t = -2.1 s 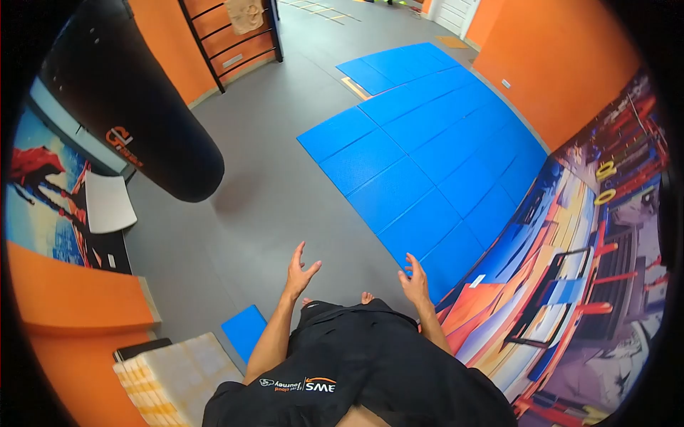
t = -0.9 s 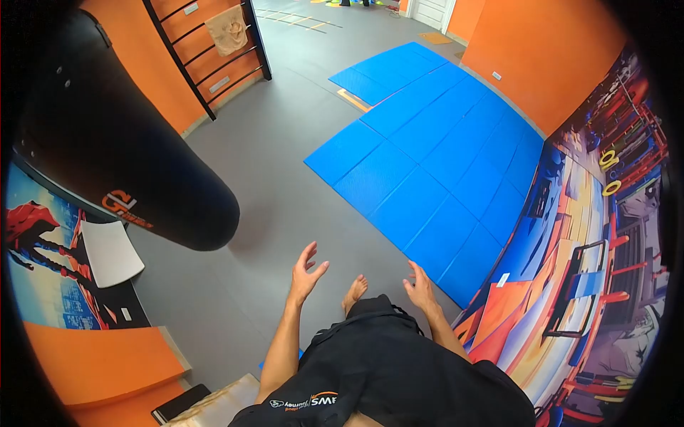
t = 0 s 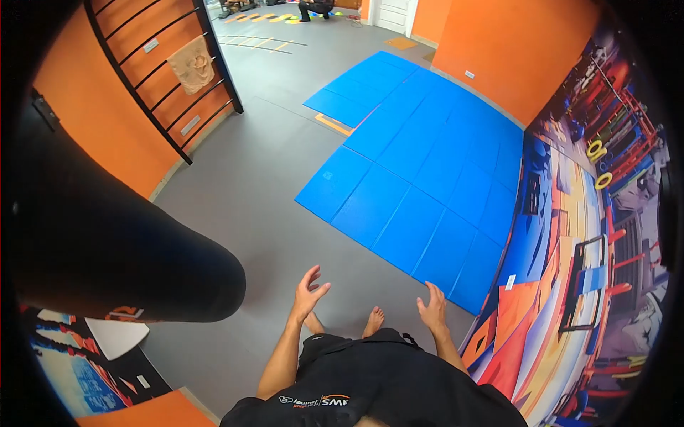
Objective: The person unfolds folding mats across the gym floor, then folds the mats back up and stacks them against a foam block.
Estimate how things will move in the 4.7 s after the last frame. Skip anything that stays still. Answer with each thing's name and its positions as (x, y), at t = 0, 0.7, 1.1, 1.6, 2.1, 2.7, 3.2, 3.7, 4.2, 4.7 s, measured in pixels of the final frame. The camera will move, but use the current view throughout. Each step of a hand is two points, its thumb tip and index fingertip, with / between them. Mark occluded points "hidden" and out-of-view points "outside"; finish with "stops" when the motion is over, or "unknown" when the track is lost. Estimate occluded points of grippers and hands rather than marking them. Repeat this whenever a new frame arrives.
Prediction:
left hand: (328, 285)/(318, 266) (305, 270)/(303, 249) (333, 265)/(333, 242) (347, 251)/(346, 226) (333, 212)/(334, 192) (327, 198)/(329, 182) (335, 219)/(332, 193) (334, 229)/(340, 209) stops
right hand: (420, 300)/(428, 282) (392, 331)/(413, 316) (406, 332)/(428, 318) (415, 322)/(438, 312) (389, 270)/(413, 257) (378, 261)/(401, 247) (383, 237)/(403, 230) (357, 245)/(368, 234) (369, 231)/(377, 224) (370, 233)/(377, 226)

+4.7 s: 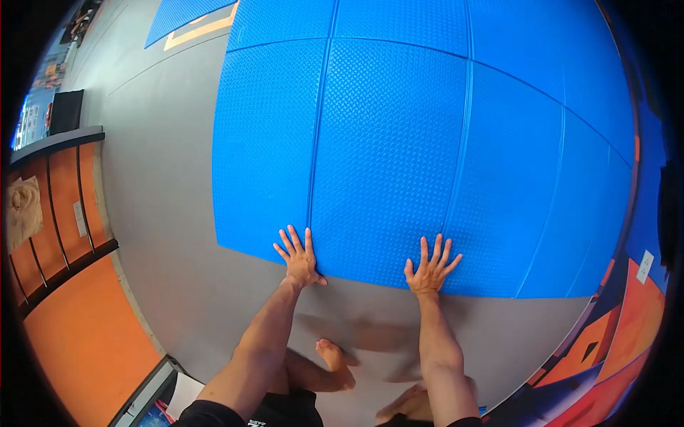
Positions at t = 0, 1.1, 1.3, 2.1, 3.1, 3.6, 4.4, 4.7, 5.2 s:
blue folding mat: (454, 176) (454, 176) (454, 176) (455, 184) (502, 295) (561, 302) (564, 277) (563, 267) (555, 230)
left hand: (326, 282)/(304, 229) (325, 286)/(305, 231) (325, 284)/(303, 229) (300, 274)/(300, 236) (305, 398)/(303, 404) (449, 403)/(475, 411) (459, 379)/(486, 366) (465, 364)/(495, 344) (483, 315)/(504, 291)
right hand: (411, 262)/(425, 241) (411, 260)/(425, 239) (410, 260)/(424, 239) (368, 293)/(381, 252) (386, 397)/(408, 392) (466, 419)/(492, 415) (476, 395)/(502, 382) (487, 385)/(513, 370) (504, 328)/(522, 309)

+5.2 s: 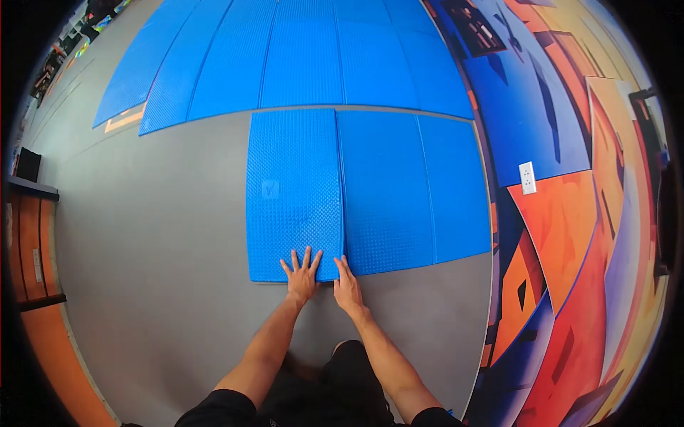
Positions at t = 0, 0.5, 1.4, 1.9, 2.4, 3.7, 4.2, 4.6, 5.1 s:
blue folding mat: (361, 192) (347, 194) (310, 206) (300, 202) (360, 206) (296, 246) (298, 264) (336, 266) (468, 286)
left hand: (319, 283)/(319, 251) (314, 274)/(317, 250) (263, 304)/(253, 269) (268, 303)/(248, 269) (336, 313)/(347, 282) (228, 293)/(213, 284) (224, 289)/(222, 287) (242, 285)/(237, 276) (357, 300)/(354, 277)
right hand: (333, 282)/(337, 256) (342, 285)/(340, 256) (286, 299)/(281, 264) (264, 295)/(273, 262) (350, 310)/(375, 284) (372, 264)/(394, 242) (377, 293)/(391, 284) (412, 313)/(423, 299) (494, 377)/(505, 360)

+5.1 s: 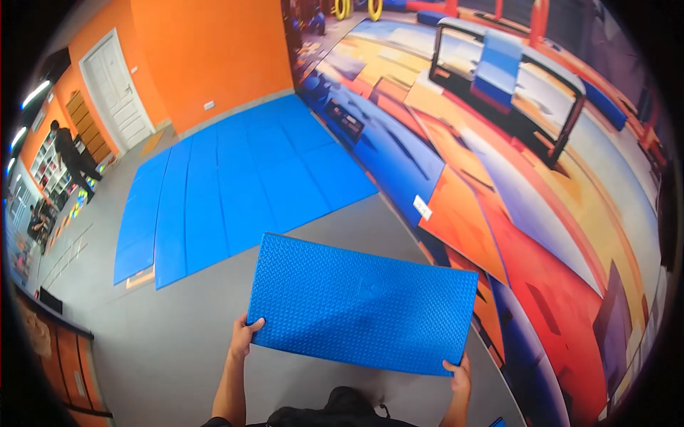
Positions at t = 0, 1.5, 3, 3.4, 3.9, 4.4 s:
blue folding mat: (363, 306) (252, 327) (182, 336) (203, 323) (253, 273) (184, 121)
left hand: (264, 320)/(264, 313) (181, 362)/(179, 352) (144, 373)/(143, 367) (148, 353)/(148, 346) (166, 322)/(166, 314) (67, 202)/(79, 200)
right hand: (442, 362)/(453, 346) (370, 352)/(378, 339) (289, 371)/(299, 352) (335, 385)/(351, 365) (402, 334)/(420, 313) (455, 124)/(474, 125)

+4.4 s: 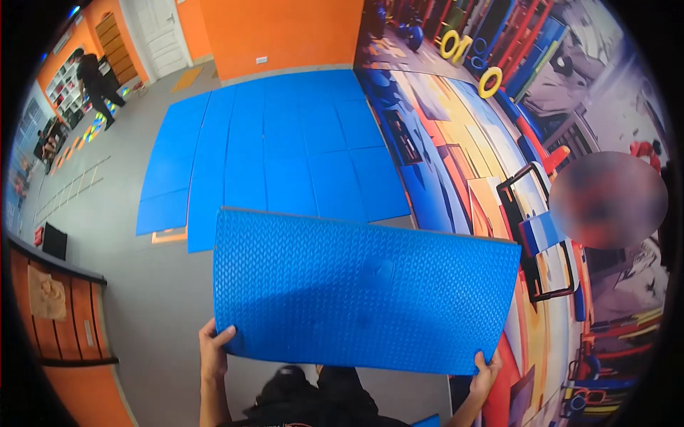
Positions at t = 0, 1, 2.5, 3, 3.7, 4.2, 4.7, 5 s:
blue folding mat: (363, 294) (394, 359) outside outside outside outside outside outside
left hand: (234, 330)/(233, 314) (307, 236)/(319, 225) outside outside outside outside outside outside
right hand: (475, 354)/(485, 341) outside outside outside outside outside outside outside

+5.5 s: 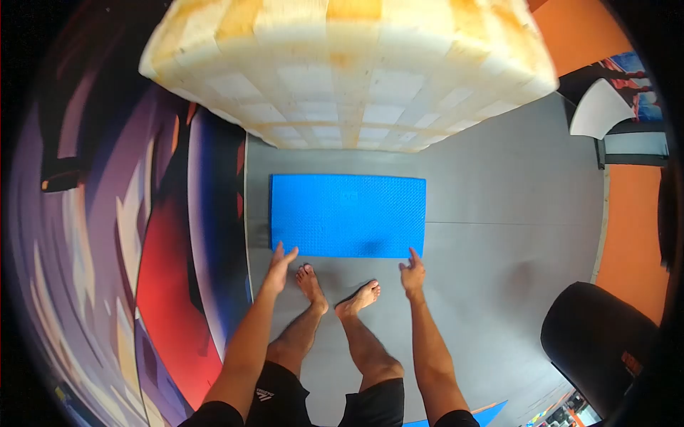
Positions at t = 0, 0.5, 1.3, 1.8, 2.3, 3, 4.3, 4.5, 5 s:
right hand: (401, 266)/(411, 247) (392, 363)/(419, 331) outside outside outside outside outside outside outside

